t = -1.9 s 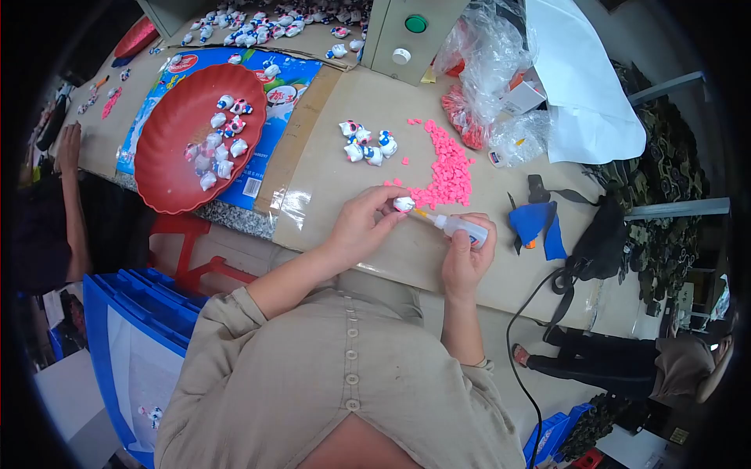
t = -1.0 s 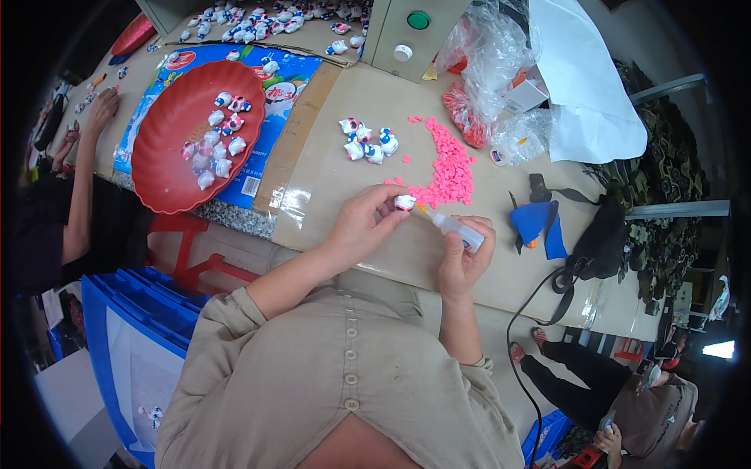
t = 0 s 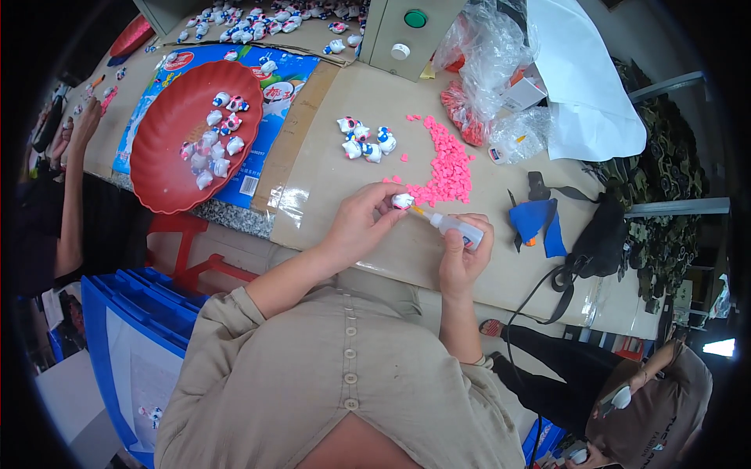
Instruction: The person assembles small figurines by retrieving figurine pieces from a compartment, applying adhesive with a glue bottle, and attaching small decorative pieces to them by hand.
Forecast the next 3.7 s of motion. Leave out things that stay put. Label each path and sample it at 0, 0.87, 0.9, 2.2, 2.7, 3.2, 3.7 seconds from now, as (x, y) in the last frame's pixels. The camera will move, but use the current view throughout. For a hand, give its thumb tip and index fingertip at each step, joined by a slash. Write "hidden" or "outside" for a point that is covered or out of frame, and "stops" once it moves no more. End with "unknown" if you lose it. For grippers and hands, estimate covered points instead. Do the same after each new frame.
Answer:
glue bottle with yellow nozzle: (456, 229) (470, 200) (469, 199) (448, 212) (459, 214) (455, 225) (452, 226)
white cow figurine: (402, 200) (384, 183) (384, 182) (396, 191) (405, 197) (414, 211) (413, 213)
left hand: (402, 216)/(405, 191) (384, 196)/(389, 176) (385, 195)/(389, 174) (401, 205)/(401, 182) (407, 212)/(407, 187) (409, 222)/(418, 197) (408, 223)/(419, 200)
right hand: (452, 231)/(464, 220) (463, 202)/(472, 189) (462, 202)/(472, 189) (439, 213)/(441, 201) (446, 211)/(452, 202) (431, 217)/(431, 211) (426, 218)/(427, 213)

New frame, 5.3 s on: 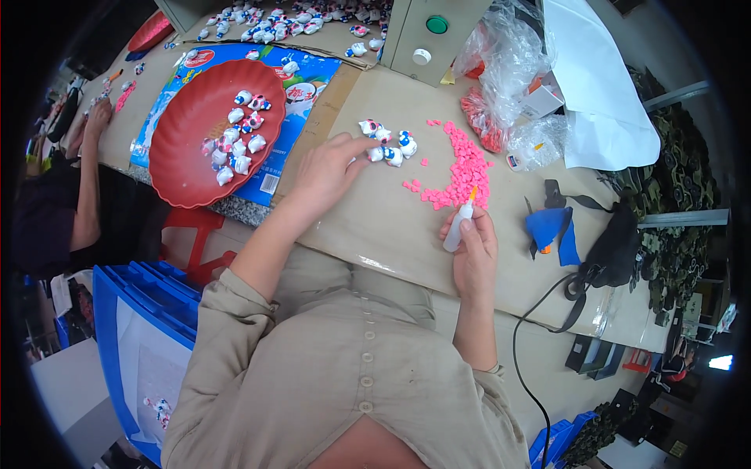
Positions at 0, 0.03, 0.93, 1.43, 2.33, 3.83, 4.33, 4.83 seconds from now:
glue bottle with yellow nozzle: (459, 226) (459, 226) (464, 225) (469, 226) (487, 223) (479, 228) (489, 228) (515, 222)
white cow figurine: (393, 156) (393, 156) (393, 156) (396, 155) (427, 196) (425, 197) (426, 197) (442, 198)
left hand: (370, 160)/(369, 144) (372, 161)/(372, 145) (253, 122)/(248, 107) (393, 164)/(403, 149) (424, 207)/(429, 189) (425, 209)/(426, 192) (425, 209)/(426, 192) (440, 211)/(444, 193)
right hand: (466, 222)/(464, 210) (466, 222)/(464, 210) (471, 225)/(472, 210) (482, 225)/(477, 209) (490, 225)/(493, 213) (475, 229)/(487, 219) (488, 230)/(495, 221) (502, 225)/(519, 216)

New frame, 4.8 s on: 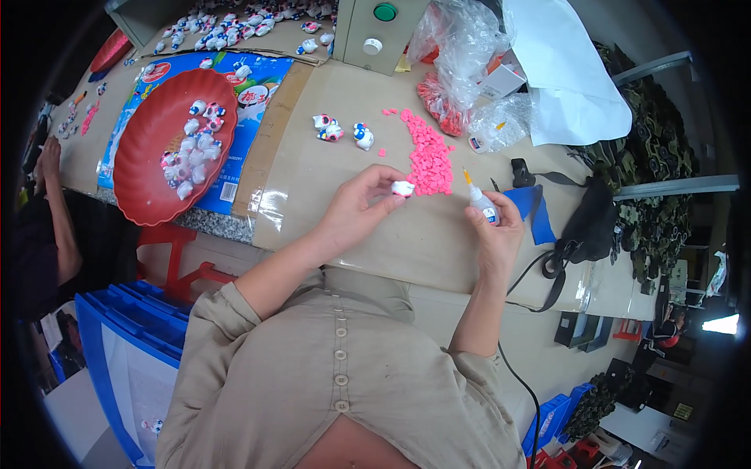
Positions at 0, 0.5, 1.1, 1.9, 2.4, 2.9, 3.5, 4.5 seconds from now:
glue bottle with yellow nozzle: (482, 204) (470, 197) (466, 210) (435, 212) (433, 210) (429, 208) (425, 211) (464, 195)
white cow figurine: (402, 188) (391, 188) (391, 189) (398, 199) (396, 199) (393, 194) (390, 197) (346, 183)
white cow figurine: (365, 140) (365, 140) (365, 140) (365, 140) (365, 140) (365, 140) (365, 140) (376, 174)
left hand: (402, 201)/(404, 182) (391, 202)/(391, 182) (392, 203)/(393, 185) (394, 209)/(404, 185) (392, 209)/(403, 188) (394, 205)/(403, 189) (392, 203)/(401, 188) (379, 185)/(386, 167)
right hand: (469, 209)/(486, 198) (456, 195)/(463, 190) (451, 212)/(453, 201) (411, 206)/(416, 203) (409, 205)/(410, 201) (406, 199)/(404, 198) (402, 205)/(403, 200) (472, 199)/(470, 186)

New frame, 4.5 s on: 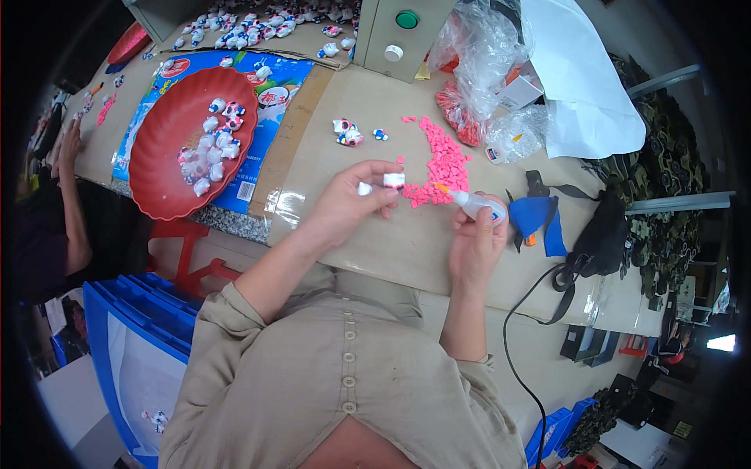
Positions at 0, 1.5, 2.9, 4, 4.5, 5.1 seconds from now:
glue bottle with yellow nozzle: (479, 205) (453, 218) (464, 214) (447, 214) (442, 217) (440, 218)
white cow figurine: (364, 189) (372, 201) (369, 199) (378, 214) (375, 215) (376, 209)
white cow figurine: (393, 181) (398, 190) (395, 189) (407, 209) (403, 211) (403, 202)
left hand: (396, 193)/(404, 174) (401, 205)/(405, 184) (399, 203)/(403, 182) (404, 220)/(415, 197) (400, 225)/(411, 207) (403, 209)/(413, 194)
right hand: (486, 210)/(486, 197) (448, 223)/(463, 210) (450, 212)/(452, 203) (416, 216)/(423, 207) (413, 216)/(417, 211) (416, 212)/(416, 205)

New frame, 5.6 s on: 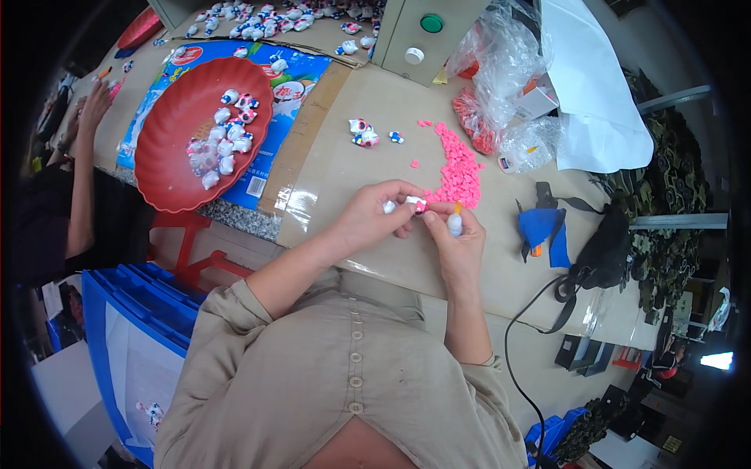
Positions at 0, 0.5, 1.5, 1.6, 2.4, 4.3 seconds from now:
glue bottle with yellow nozzle: (454, 224) (459, 215) (454, 219) (454, 218) (480, 223) (470, 227)
white cow figurine: (366, 138) (366, 138) hidden hidden (392, 207) hidden
white cow figurine: (358, 125) (358, 125) (358, 125) (358, 125) (416, 197) hidden
left hand: (418, 209)/(425, 197) (237, 128)/(233, 113) (345, 139)/(338, 123) (343, 132)/(335, 117) (415, 210)/(419, 188) unknown
right hand: (432, 216)/(433, 209) (462, 212)/(464, 198) (465, 213)/(458, 202) (465, 213)/(459, 201) (486, 225)/(485, 211) (470, 230)/(479, 218)

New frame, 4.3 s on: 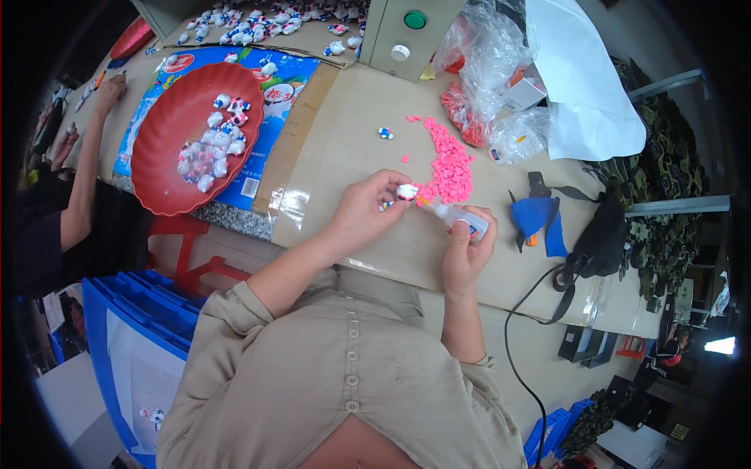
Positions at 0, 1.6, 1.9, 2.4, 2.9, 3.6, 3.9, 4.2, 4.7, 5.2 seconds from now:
glue bottle with yellow nozzle: (462, 219) (480, 217) (465, 221) (461, 223) (457, 225) (461, 222) (469, 225) (468, 224) (483, 233) (486, 233)
white cow figurine: hidden (420, 198) (426, 209) (424, 213) (421, 208) hidden hidden hidden hidden hidden
small blue and white figurine piece: (385, 134) (385, 134) (385, 134) (385, 134) (385, 134) (384, 131) (356, 112) hidden hidden hidden
right hand: (462, 222)/(471, 210) (451, 211)/(454, 206) (438, 219)/(442, 211) (434, 217)/(435, 213) (433, 217)/(432, 212) (441, 215)/(442, 209) (451, 216)/(449, 213) (448, 214)/(447, 214) (465, 227)/(464, 226) (475, 223)/(473, 223)

